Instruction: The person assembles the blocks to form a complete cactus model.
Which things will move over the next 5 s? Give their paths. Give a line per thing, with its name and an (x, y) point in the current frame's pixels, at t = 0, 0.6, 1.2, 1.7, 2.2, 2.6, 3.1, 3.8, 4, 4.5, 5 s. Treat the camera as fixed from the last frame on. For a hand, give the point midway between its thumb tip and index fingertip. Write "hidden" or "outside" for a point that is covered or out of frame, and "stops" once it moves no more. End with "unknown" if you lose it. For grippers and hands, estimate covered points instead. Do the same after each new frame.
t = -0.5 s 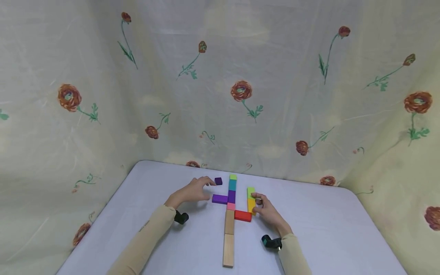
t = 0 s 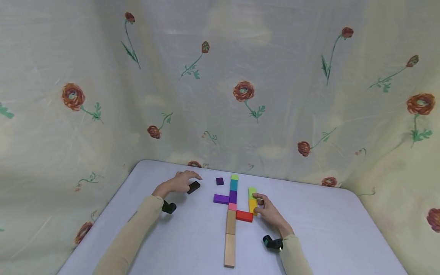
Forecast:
dark brown rectangular block: (193, 187) (193, 186) (193, 187) (194, 188) (204, 187) (210, 187) (214, 187) stops
left hand: (200, 180) (202, 185) (201, 184) (200, 183) (210, 182) (216, 183) (219, 183) (220, 184) (220, 184) (220, 181) (220, 174)

